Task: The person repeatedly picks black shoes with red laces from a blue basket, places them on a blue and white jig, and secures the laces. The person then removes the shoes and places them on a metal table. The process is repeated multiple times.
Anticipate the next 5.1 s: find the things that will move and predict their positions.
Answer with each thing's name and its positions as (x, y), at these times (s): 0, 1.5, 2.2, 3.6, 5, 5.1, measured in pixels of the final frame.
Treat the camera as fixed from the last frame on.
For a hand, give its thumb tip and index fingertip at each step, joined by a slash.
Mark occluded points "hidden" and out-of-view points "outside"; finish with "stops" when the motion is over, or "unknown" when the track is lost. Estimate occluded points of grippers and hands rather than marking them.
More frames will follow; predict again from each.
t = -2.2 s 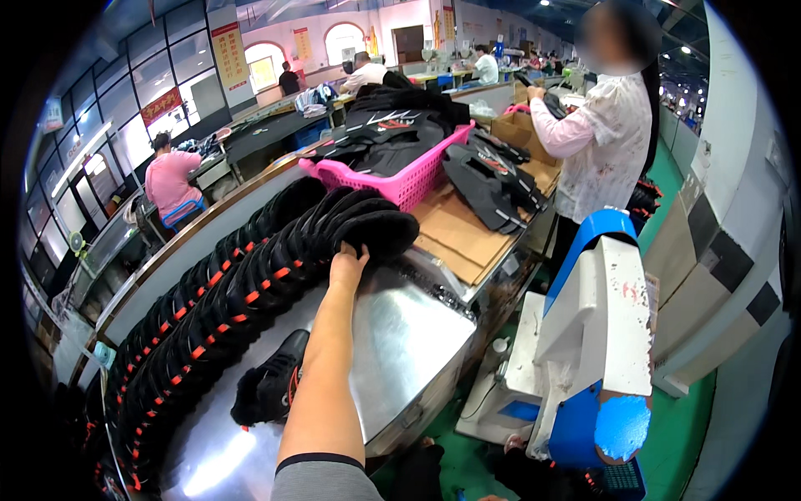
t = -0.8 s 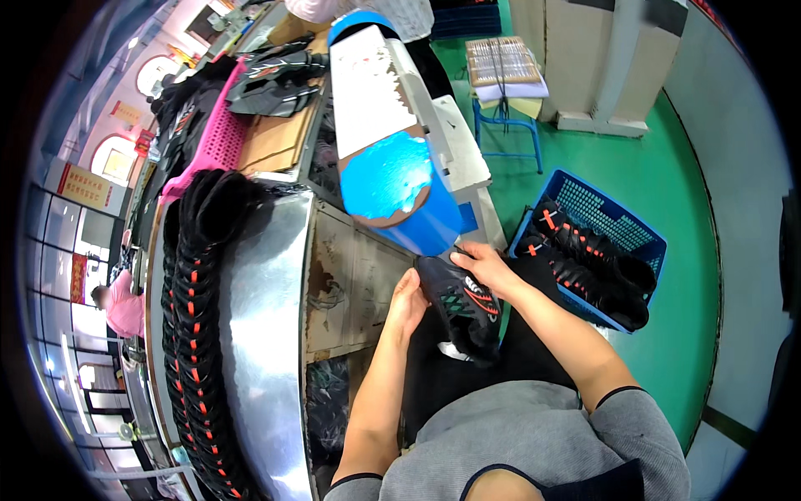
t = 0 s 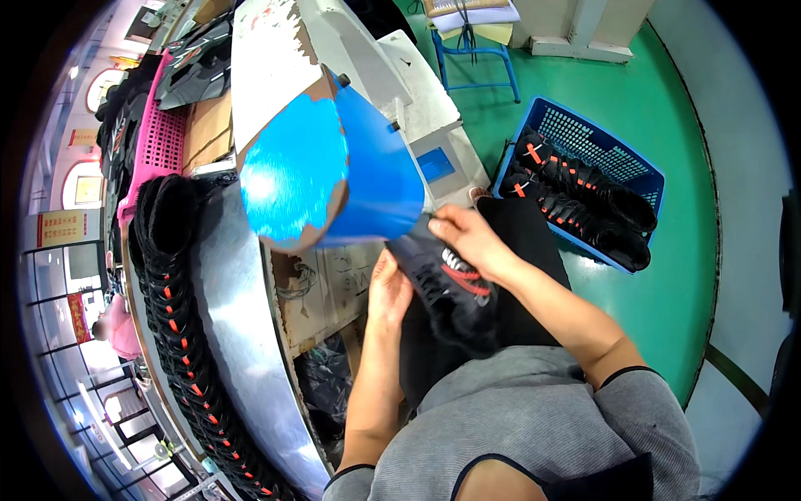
black shoe upper with red trim: (448, 286) (429, 248) (367, 268) (219, 268) (194, 204) (205, 211)
left hand: (389, 254)/(399, 241) (376, 230)/(374, 217) (372, 292)/(372, 270) (283, 316)/(265, 296) (208, 229)/(205, 222) (206, 235)/(196, 222)
right hand: (430, 226)/(428, 230) (426, 208)/(430, 207) (436, 259)/(427, 253) (377, 299)/(370, 294) (423, 332)/(423, 321) (428, 334)/(427, 323)

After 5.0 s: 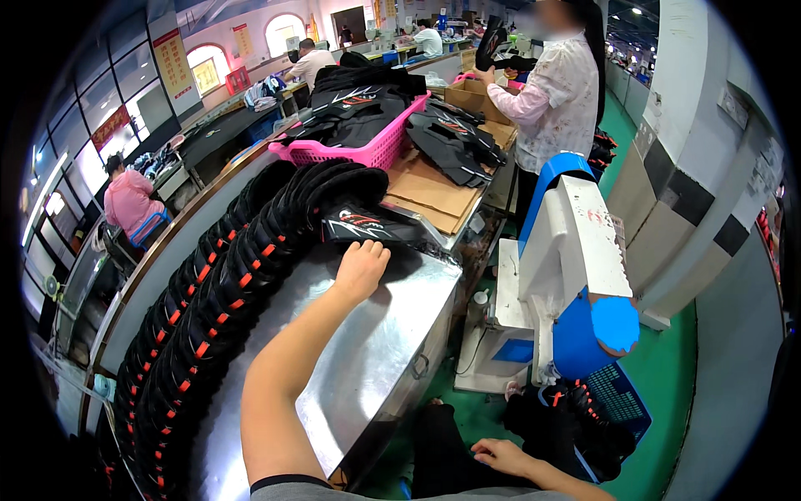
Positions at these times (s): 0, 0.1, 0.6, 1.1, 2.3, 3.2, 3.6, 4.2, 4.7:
black shoe upper with red trim: (373, 229) (376, 245) (385, 243) (377, 195) (384, 139) (282, 155) hidden hidden hidden
black shoe upper with red trim: (350, 189) (350, 189) (350, 189) (357, 176) (353, 123) (267, 159) hidden hidden hidden
nested stack of black shoe uppers: (591, 411) (591, 411) (591, 411) hidden hidden hidden hidden (590, 409) (567, 417)
left hand: (378, 263)/(381, 255) (372, 264)/(378, 248) (361, 242)/(367, 217) (350, 202)/(347, 183) (322, 263)/(311, 243) (348, 334)/(348, 319) (330, 330)/(331, 318) (524, 455)/(534, 436) (591, 388)/(595, 366)
right hand: (476, 457)/(475, 450) (476, 460)/(475, 453) (476, 436)/(474, 427) (340, 231)/(351, 199) (319, 166)/(331, 155) (244, 196)/(266, 185) (320, 295)/(318, 269) (619, 440)/(625, 436) (586, 437)/(603, 433)

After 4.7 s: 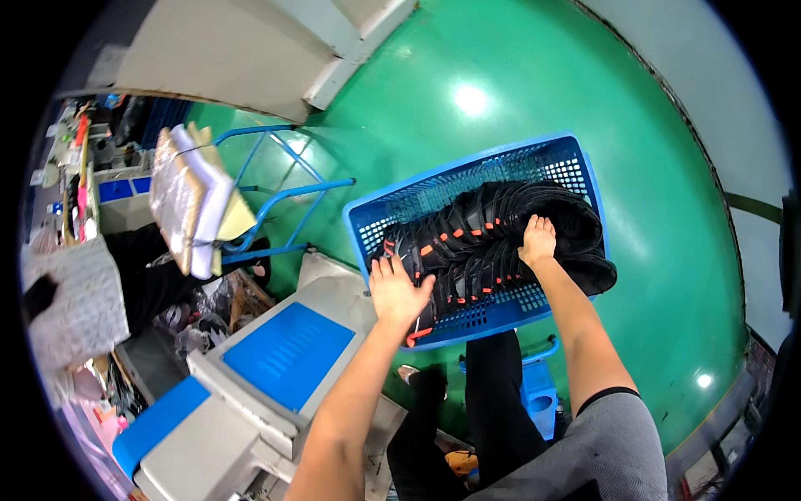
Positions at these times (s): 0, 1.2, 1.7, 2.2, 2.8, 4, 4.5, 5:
nested stack of black shoe uppers: (482, 223) (483, 225) (489, 218) (461, 230) (475, 475) outside outside outside
left hand: (430, 279)/(395, 254) (428, 245)/(407, 232) (420, 240)/(413, 237) (400, 264)/(398, 245) outside outside outside outside
right hand: (524, 247)/(537, 215) (525, 233)/(535, 219) (523, 231)/(532, 221) (516, 234)/(525, 223) (594, 441)/(595, 417) outside outside outside

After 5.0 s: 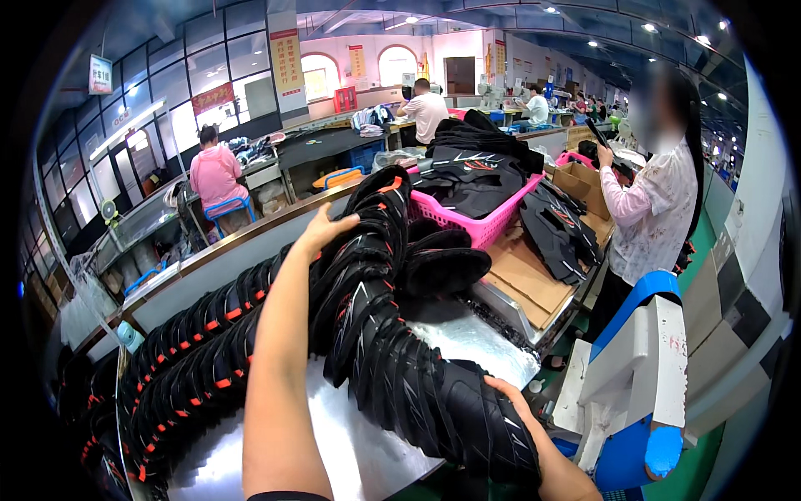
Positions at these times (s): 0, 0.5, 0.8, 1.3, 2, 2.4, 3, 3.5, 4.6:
nested stack of black shoe uppers: (373, 328) (367, 335) (347, 335) (418, 285) (413, 304) stops
black shoe upper with red trim: hidden hidden hidden (436, 357) (430, 392) (459, 475) outside outside outside
left hand: (366, 225)/(337, 205) (357, 239)/(361, 250) (284, 231)/(298, 226) (327, 258)/(339, 257) (399, 395)/(401, 358) (417, 400)/(416, 366) (487, 500)/(513, 492) (553, 488)/(553, 482) (542, 481)/(545, 473)
right hand: (490, 380)/(470, 384) (477, 396)/(452, 401) (469, 421)/(457, 407) (409, 403)/(404, 380) (391, 417)/(395, 397) outside/(438, 490) outside (577, 487)/(573, 488) (577, 482)/(578, 479)

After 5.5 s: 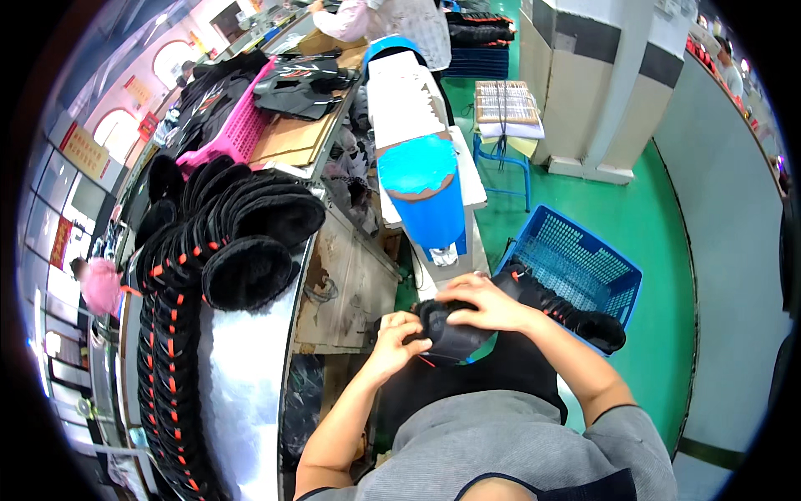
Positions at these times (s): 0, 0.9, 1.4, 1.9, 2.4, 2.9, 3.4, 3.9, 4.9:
black shoe upper with red trim: (444, 331) (452, 291) (402, 288) (437, 284) (424, 280) (208, 425) (209, 433) stops
black shoe upper with red trim: (248, 273) (248, 273) (248, 273) (248, 273) (248, 273) (248, 273) (242, 294) (286, 329) (459, 295)
black shoe upper with red trim: hidden hidden hidden hidden hidden hidden (222, 302) (238, 296) (238, 296)
left hand: (426, 345)/(418, 332) (418, 275)/(417, 265) (400, 310)/(399, 293) (417, 261)/(414, 252) (450, 315)/(428, 286) (232, 448)/(224, 435) (271, 333)/(250, 313) (272, 375)/(254, 348) (432, 272)/(429, 259)
right hand: (459, 312)/(455, 287) (459, 277)/(460, 279) (452, 294)/(441, 282) (445, 254)/(449, 255) (454, 296)/(443, 283) (291, 255)/(285, 224) (262, 295)/(267, 292) (327, 251)/(313, 251) (459, 253)/(460, 263)

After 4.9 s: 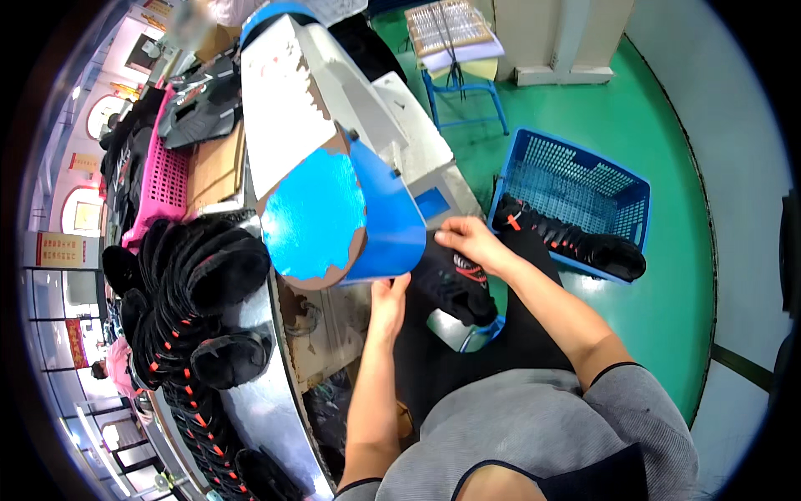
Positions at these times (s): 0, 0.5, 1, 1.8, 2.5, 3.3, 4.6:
black shoe upper with red trim: (451, 278) (454, 321) (452, 342) (438, 274) (373, 311) (408, 280) outside
black shoe upper with red trim: (230, 358) (230, 358) (230, 358) (230, 358) (230, 358) (230, 358) (231, 381)
left hand: (410, 268)/(403, 250) (418, 363)/(398, 342) (421, 365)/(404, 354) (389, 250)/(391, 243) (364, 326)/(365, 307) (378, 235)/(383, 229) (304, 471)/(275, 466)
right hand: (436, 235)/(441, 244) (469, 275)/(460, 280) (478, 289)/(475, 257) (428, 252)/(428, 254) (430, 291)/(414, 278) (422, 228)/(416, 221) (271, 377)/(271, 366)

